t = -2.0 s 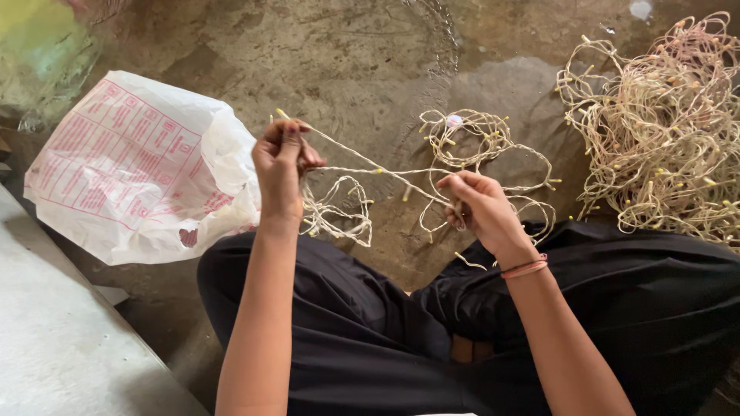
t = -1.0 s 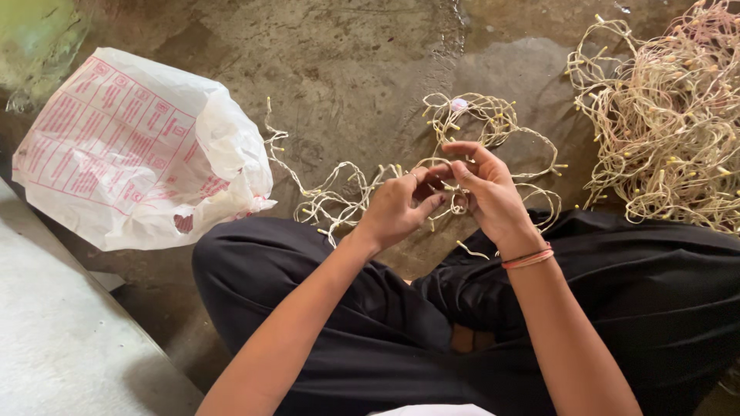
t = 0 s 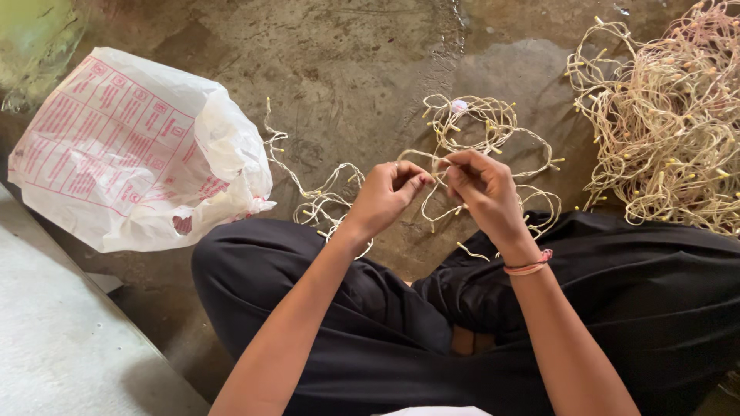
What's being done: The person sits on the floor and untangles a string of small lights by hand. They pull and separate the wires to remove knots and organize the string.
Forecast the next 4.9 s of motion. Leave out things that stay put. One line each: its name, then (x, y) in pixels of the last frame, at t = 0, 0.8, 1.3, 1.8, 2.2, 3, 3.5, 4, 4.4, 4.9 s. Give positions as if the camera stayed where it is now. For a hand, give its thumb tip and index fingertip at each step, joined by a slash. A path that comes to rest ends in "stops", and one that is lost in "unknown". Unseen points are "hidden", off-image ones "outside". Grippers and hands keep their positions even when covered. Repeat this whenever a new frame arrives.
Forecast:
cream string of small lights with white plug: (432, 176) (416, 174) (418, 177) (417, 181) (420, 165) (420, 175) (420, 175) (426, 180) (431, 186) (419, 182)
left hand: (425, 176)/(430, 178) (354, 130)/(343, 97) (324, 125)/(388, 101) (322, 120)/(409, 103) (292, 118)/(381, 96) (296, 117)/(367, 91) (301, 113)/(366, 93) (345, 179)/(342, 190) (424, 181)/(422, 178) (352, 143)/(357, 141)
right hand: (449, 169)/(443, 167) (419, 210)/(408, 199) (404, 215)/(406, 185) (431, 183)/(429, 175) (452, 166)/(452, 155) (435, 177)/(442, 173) (433, 182)/(433, 177) (439, 180)/(435, 184) (432, 187)/(435, 186) (430, 194)/(433, 184)

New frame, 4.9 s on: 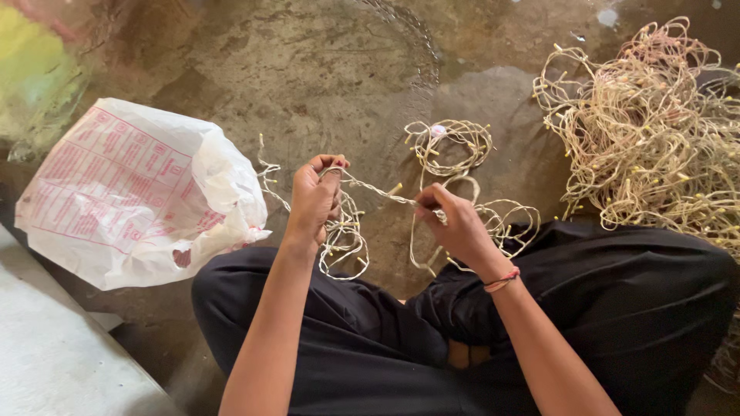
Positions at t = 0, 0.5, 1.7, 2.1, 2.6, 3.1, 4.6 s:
left hand: (342, 167)/(347, 165) (370, 201)/(373, 197) (354, 159)/(354, 172) (365, 161)/(370, 180) (392, 176)/(392, 192) (397, 191)/(401, 195) (386, 170)/(389, 175)
right hand: (419, 212)/(421, 202) (448, 176)/(449, 196) (429, 190)/(440, 206) (427, 190)/(428, 197) (400, 215)/(409, 202) (452, 173)/(443, 174) (421, 194)/(419, 181)

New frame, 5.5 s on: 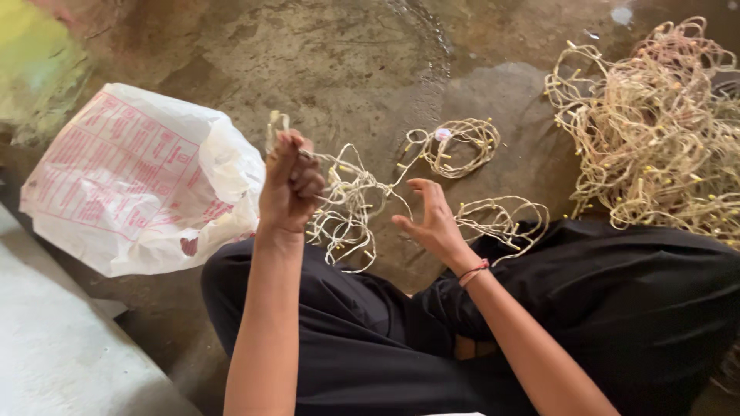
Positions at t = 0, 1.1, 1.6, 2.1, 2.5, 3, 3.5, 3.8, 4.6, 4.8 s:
cream string of small lights with white plug: (387, 191) (412, 163) (412, 166) (424, 184) (423, 170) (426, 175) (416, 168) (412, 164) (414, 176) (410, 180)
left hand: (284, 138)/(295, 144) (210, 155)/(219, 154) (276, 131)/(282, 143) (407, 169)/(416, 138) (398, 162)/(394, 164) (414, 175)/(407, 172) (340, 131)/(353, 139) (308, 129)/(323, 138) (358, 141)/(372, 158) (370, 144)/(383, 161)
right hand: (392, 218)/(412, 180) (607, 136)/(586, 137) (558, 125)/(533, 121) (476, 174)/(442, 170) (524, 148)/(504, 153) (478, 150)/(460, 152) (490, 157)/(487, 157) (518, 153)/(521, 153) (463, 182)/(466, 164) (425, 191)/(419, 191)

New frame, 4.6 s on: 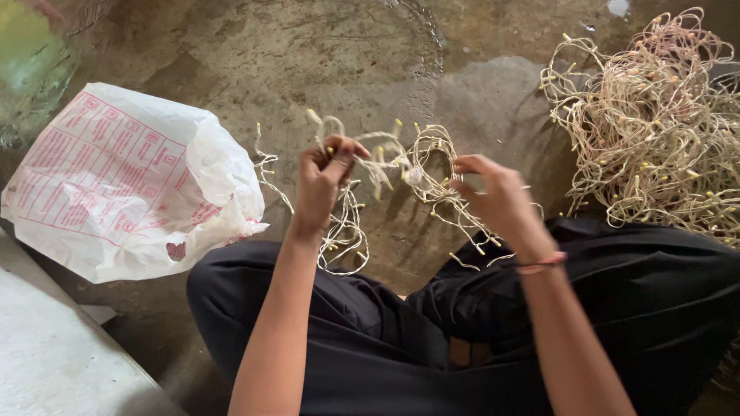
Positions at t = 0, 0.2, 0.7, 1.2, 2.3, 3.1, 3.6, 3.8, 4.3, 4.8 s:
cream string of small lights with white plug: (407, 176) (403, 179) (406, 174) (411, 194) (415, 184) (410, 177) (433, 181) (437, 175) (438, 210) (430, 217)
left hand: (350, 140)/(364, 157) (362, 144)/(375, 160) (355, 139)/(361, 150) (324, 158)/(283, 126) (390, 169)/(382, 166) (391, 169)/(389, 162) (417, 181)/(411, 187) (383, 110)/(372, 108) (409, 168)/(398, 159) (360, 128)/(371, 134)
right hand: (455, 181)/(458, 164) (417, 191)/(411, 190) (418, 183)/(418, 185) (441, 174)/(436, 190) (433, 137)/(435, 135) (416, 152)/(434, 134) (530, 101)/(512, 121) (579, 96)/(556, 114) (675, 53)/(618, 29) (623, 85)/(592, 102)

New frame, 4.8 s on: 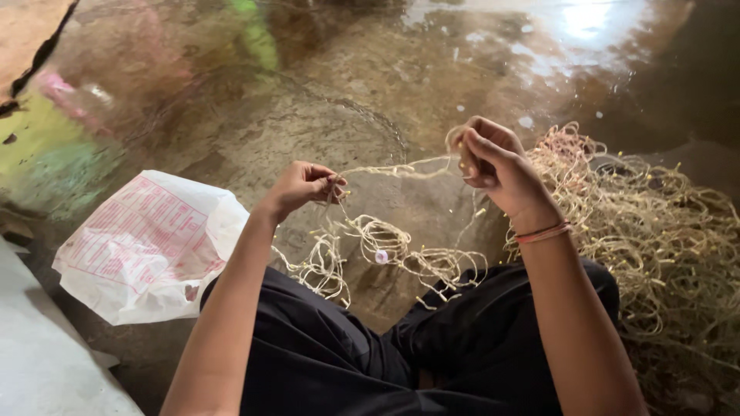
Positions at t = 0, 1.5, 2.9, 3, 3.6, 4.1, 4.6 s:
cream string of small lights with white plug: (384, 231) (374, 225) (372, 218) (376, 219) (372, 219) (382, 223) (361, 219)
left hand: (337, 177)/(345, 182) (374, 185)/(380, 190) (363, 183)/(362, 186) (369, 187)/(370, 190) (349, 181)/(347, 182) (384, 212)/(390, 212) (352, 183)/(371, 194)
right hand: (470, 133)/(460, 144) (398, 175)/(387, 178) (382, 208)/(404, 197) (384, 204)/(399, 190) (407, 190)/(407, 202) (420, 179)/(404, 172) (374, 214)/(361, 191)

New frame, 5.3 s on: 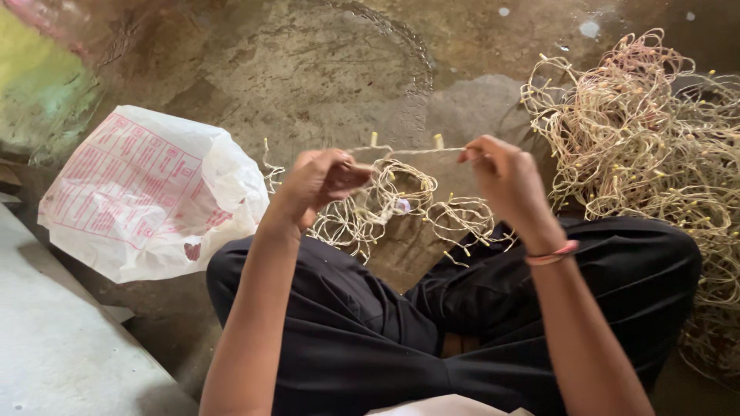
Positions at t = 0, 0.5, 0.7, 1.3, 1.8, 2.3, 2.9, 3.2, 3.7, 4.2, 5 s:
cream string of small lights with white plug: (395, 194) (395, 190) (397, 190) (400, 190) (406, 190) (407, 188) (411, 189) (415, 189) (415, 192) (409, 191) (407, 189)
left hand: (344, 153)/(353, 161) (318, 127)/(320, 136) (330, 131)/(336, 143) (388, 131)/(397, 144) (385, 165)/(380, 174) (385, 170)/(382, 154) (402, 175)/(390, 158) (400, 180)/(404, 168) (396, 187)/(391, 183) (385, 169)/(382, 165) (384, 171)/(378, 156)
right hand: (471, 153)/(464, 160) (496, 152)/(492, 152) (516, 139)/(520, 135) (427, 187)/(411, 181) (460, 145)/(452, 164) (466, 141)/(459, 151) (469, 147)/(470, 142) (488, 142)/(488, 137) (498, 137)/(490, 144) (438, 146)/(445, 125) (461, 122)/(452, 139)

